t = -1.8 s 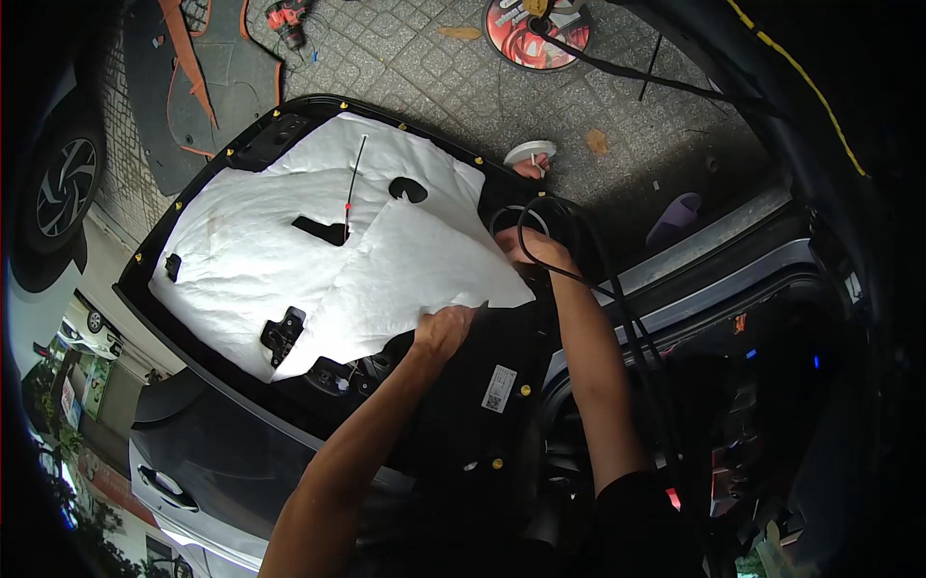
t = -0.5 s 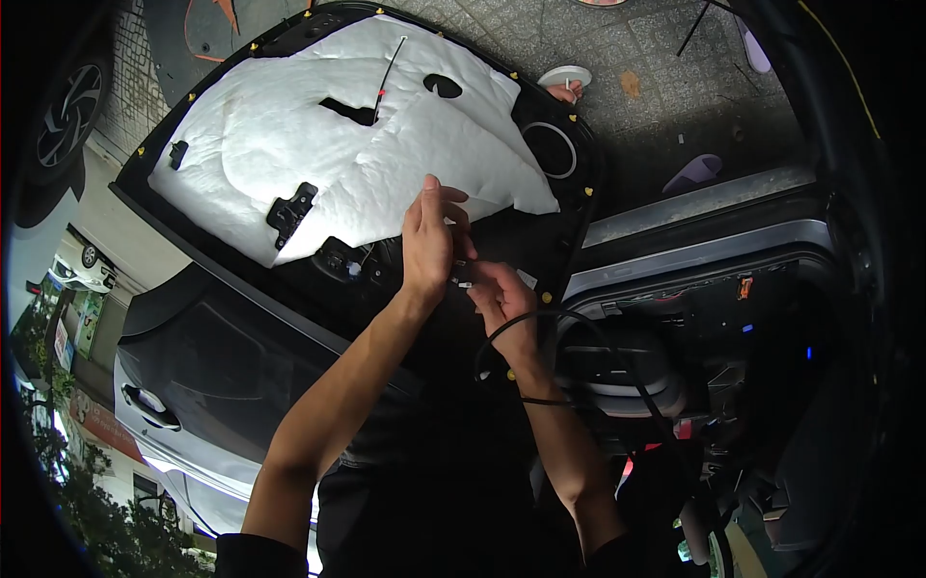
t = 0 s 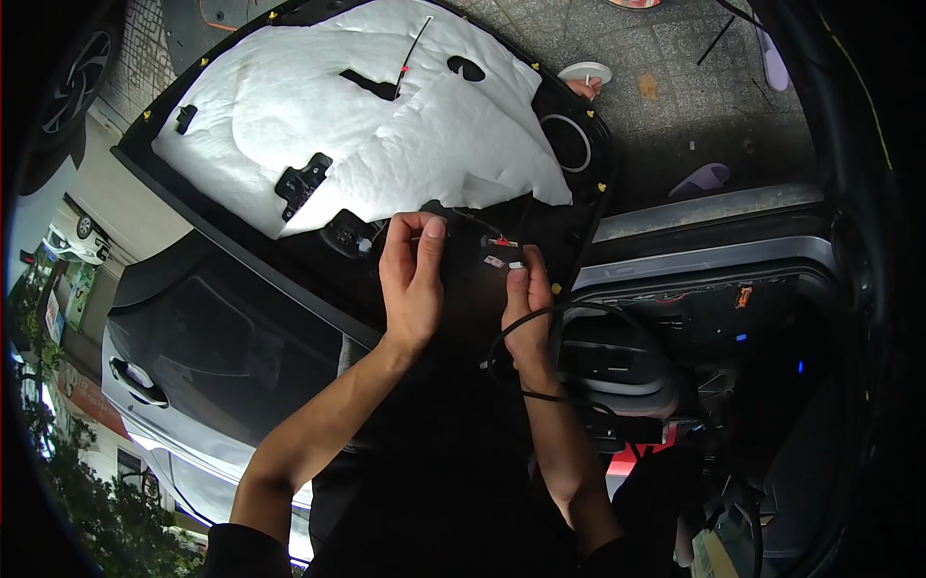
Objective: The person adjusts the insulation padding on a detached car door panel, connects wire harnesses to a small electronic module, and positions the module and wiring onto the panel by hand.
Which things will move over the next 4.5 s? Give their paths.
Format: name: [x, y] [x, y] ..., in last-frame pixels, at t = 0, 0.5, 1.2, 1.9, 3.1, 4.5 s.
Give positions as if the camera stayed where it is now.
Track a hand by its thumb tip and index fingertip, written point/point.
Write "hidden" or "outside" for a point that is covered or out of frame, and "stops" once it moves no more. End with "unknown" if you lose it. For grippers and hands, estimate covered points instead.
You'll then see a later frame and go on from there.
small black electronic module: [501, 251] [482, 229] [486, 241] [476, 242] [479, 273] hidden
left hand: [441, 223]/[443, 221] [467, 232]/[479, 238] [475, 242]/[476, 232] [458, 245]/[465, 239] [486, 266]/[478, 257] [422, 248]/[438, 246]
right hand: [514, 265]/[503, 261] [529, 253]/[521, 258] [517, 254]/[521, 268] [509, 259]/[509, 250] [505, 269]/[496, 262] [494, 212]/[482, 195]

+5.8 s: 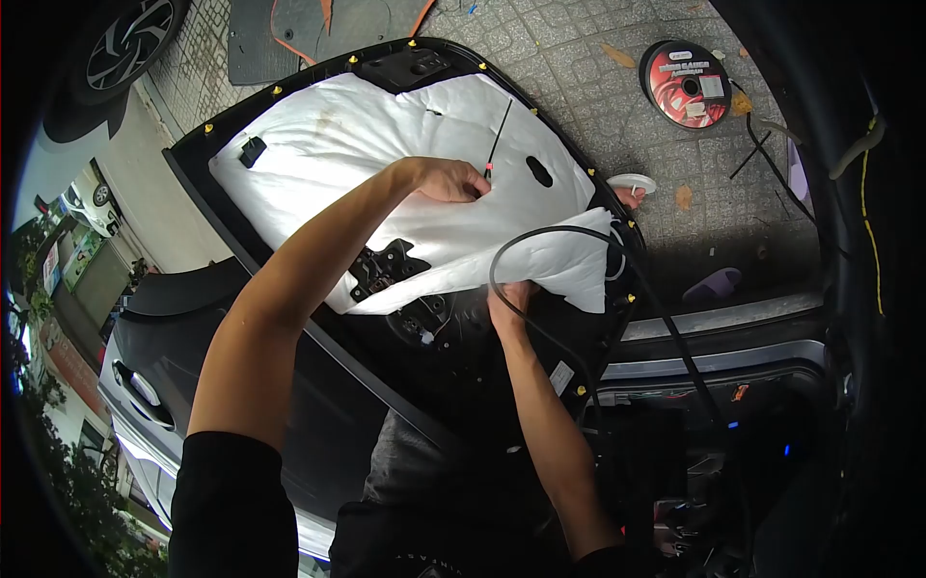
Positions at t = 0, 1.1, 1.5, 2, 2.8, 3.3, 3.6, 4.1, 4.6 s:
white insulation padding: [412, 210] [403, 173] [403, 182] [397, 184] [401, 178] [404, 184] stops
small black electronic module: hidden hidden hidden [552, 98] [552, 101] [568, 136] [564, 137] hidden hidden
stiff black wire with white plug: [499, 134] [499, 134] [499, 134] [499, 134] [499, 134] [499, 134] [499, 134] [480, 136] [493, 117]
left hand: [474, 212]/[476, 213] [466, 203]/[472, 181] [474, 207]/[470, 196] [477, 196]/[473, 195] [471, 196]/[469, 186] [470, 198]/[464, 187] [470, 203]/[464, 193] [474, 208]/[473, 212] [506, 171]/[484, 193]
right hand: [489, 269]/[499, 256] [482, 289]/[488, 270] [512, 342]/[505, 323] [530, 188]/[536, 173] [556, 112]/[571, 94] [570, 147]/[578, 138] [564, 149]/[570, 143] [549, 151]/[539, 141] [552, 157]/[544, 151]

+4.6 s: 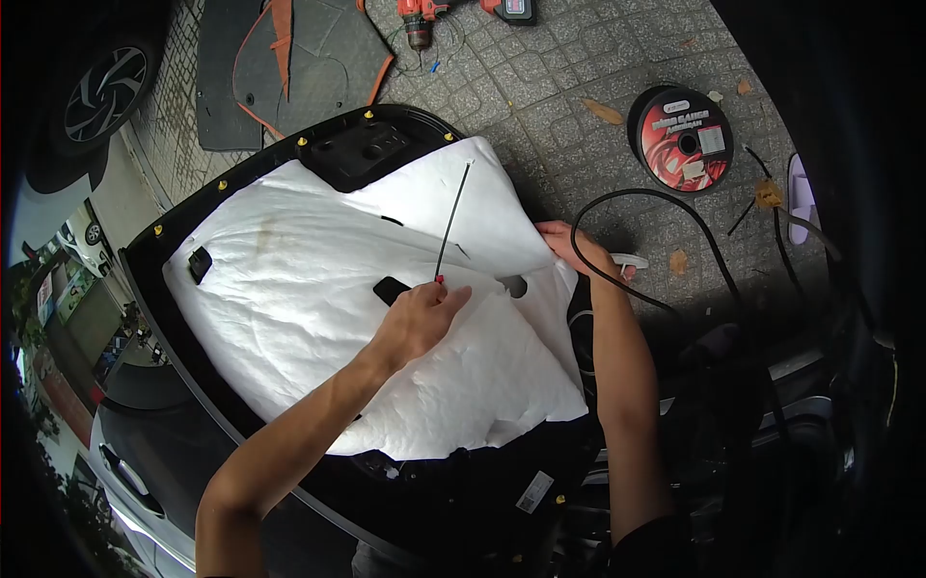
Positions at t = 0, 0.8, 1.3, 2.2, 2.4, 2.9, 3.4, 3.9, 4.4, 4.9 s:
white insulation padding: [369, 296] [390, 304] [385, 302] [381, 308] [378, 306] [373, 304] [367, 307] [368, 307] [331, 323] [332, 331]
small black electronic module: hidden hidden hidden hidden hidden hidden hidden hidden [397, 320] [528, 323]
stiff black wire with white plug: [453, 220] [474, 202] [474, 202] [462, 221] [465, 237] [472, 227] [485, 232] [491, 252] [432, 220] [430, 221]
black wire harness with white connector: hidden hidden hidden hidden hidden hidden hidden hidden [439, 314] [466, 281]
thin wire with red plug: [441, 279] hidden hidden [450, 286] [449, 286] [445, 287] [450, 290] [447, 291] [415, 292] [415, 292]
left hand: [468, 297]/[444, 322] [498, 259]/[514, 239] [501, 252]/[516, 239] [442, 316]/[453, 325] [438, 320]/[456, 323] [444, 314]/[451, 311] [448, 320]/[450, 317] [445, 323]/[438, 302] [405, 315]/[395, 303] [424, 291]/[406, 281]
right hand: [529, 245]/[521, 235] [541, 221]/[529, 220] [532, 274]/[525, 249] [519, 290]/[508, 286] [518, 293]/[506, 287] [508, 286]/[504, 254] [521, 297]/[498, 265] [505, 287]/[487, 265] [473, 331]/[482, 306] [559, 305]/[518, 294]

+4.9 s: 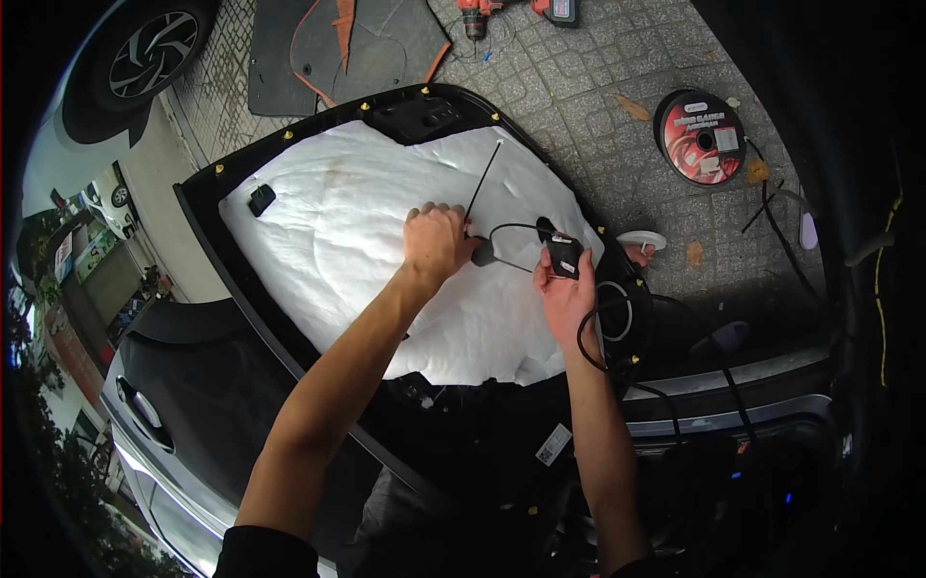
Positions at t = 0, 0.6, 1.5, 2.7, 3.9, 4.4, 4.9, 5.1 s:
small black electronic module: [564, 256] [541, 250] [537, 239] [539, 245] [528, 255] [532, 245] [528, 219] [520, 220]
stiff black wire with white plug: [483, 178] [465, 159] [517, 180] [511, 263] [502, 247] [511, 240] [507, 219] [500, 218]
black wire harness with white connector: [512, 225] [502, 223] [507, 219] [512, 224] hidden [503, 253] [494, 230] [489, 225]
left hand: [472, 236]/[457, 227] [452, 229]/[460, 216] [506, 181]/[518, 180] [506, 270]/[505, 263] [500, 242]/[505, 239] [515, 234]/[517, 234] [515, 206]/[513, 210] [514, 209]/[509, 213]
right hand: [589, 252]/[554, 241] [554, 268]/[547, 231] [539, 263]/[545, 233] [540, 271]/[550, 227] [543, 236]/[524, 256] [553, 219]/[535, 244] [547, 188]/[534, 217] [540, 191]/[528, 220]

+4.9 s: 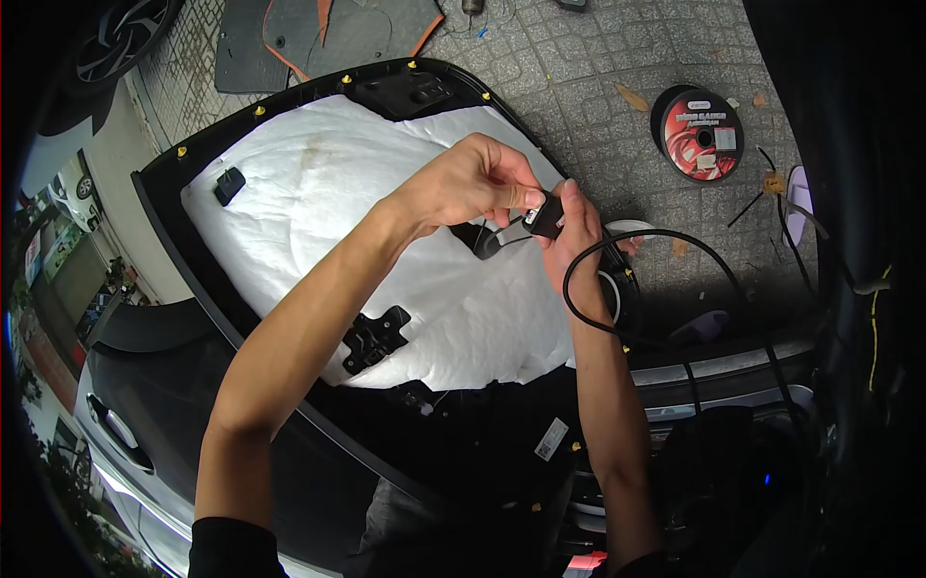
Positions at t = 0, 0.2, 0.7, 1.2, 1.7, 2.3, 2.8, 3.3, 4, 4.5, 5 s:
small black electronic module: [544, 215] [536, 215] [548, 196] [551, 196] [511, 201] [491, 205] [501, 206] [511, 209] [517, 209] [516, 208] [502, 212]
stiff black wire with white plug: [521, 214] [513, 212] [495, 172] [498, 184] [470, 193] [462, 192] [465, 189] [473, 189] [480, 186] [477, 186] [473, 186]
black wire harness with white connector: [506, 225] [501, 220] [504, 187] [507, 194] [478, 197] [466, 197] [470, 195] [478, 197] [487, 195] [486, 194] [479, 197]
thin wire with red plug: hidden hidden [482, 215] [484, 229] [494, 228] [486, 220] [476, 221] [449, 223] [467, 216] [482, 223] [479, 226]
left hand: [539, 203]/[533, 206] [536, 205]/[528, 209] [466, 225]/[455, 221] [475, 238]/[469, 231] [486, 237]/[486, 243] [481, 230]/[486, 232] [471, 228]/[475, 233] [454, 228]/[451, 216] [457, 224]/[461, 208] [476, 231]/[475, 225] [468, 225]/[474, 228]
right hand: [568, 182]/[550, 213] [561, 185]/[543, 215] [570, 190]/[541, 186] [576, 203]/[563, 172] [530, 205]/[525, 186] [511, 207]/[505, 187] [516, 211]/[513, 182] [519, 217]/[520, 185] [524, 220]/[526, 186] [526, 218]/[527, 183] [508, 225]/[514, 187]

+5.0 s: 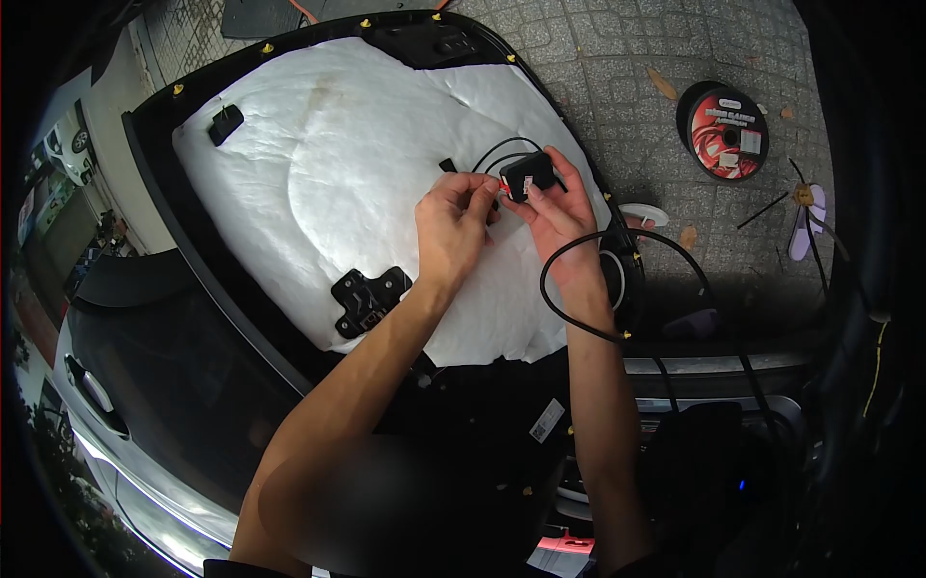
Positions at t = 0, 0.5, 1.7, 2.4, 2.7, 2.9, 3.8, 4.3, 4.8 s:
small black electronic module: [528, 175] [525, 176] [517, 179] [528, 236] [560, 207] [551, 187] [553, 174] [542, 159] [542, 159]
stiff black wire with white plug: [499, 143] [496, 144] [497, 144] [518, 199] [515, 159] [510, 148] [525, 154] [514, 157] [514, 157]
black wire harness with white connector: [505, 156] [498, 159] [503, 155] [510, 219] [545, 173] [538, 156] [531, 149] [482, 186] hidden
left hand: [491, 184]/[496, 189] [491, 181]/[496, 190] [491, 188]/[496, 176] [487, 198]/[534, 160] [466, 185]/[486, 153] [461, 184]/[477, 163] [506, 197]/[508, 147] [497, 365]/[511, 263] unknown
right hand: [534, 189]/[543, 150] [529, 189]/[540, 152] [520, 189]/[529, 154] [522, 248]/[543, 215] [547, 212]/[571, 185] [539, 184]/[559, 161] [554, 162]/[554, 150] [572, 213]/[600, 189] [678, 516]/[715, 463]

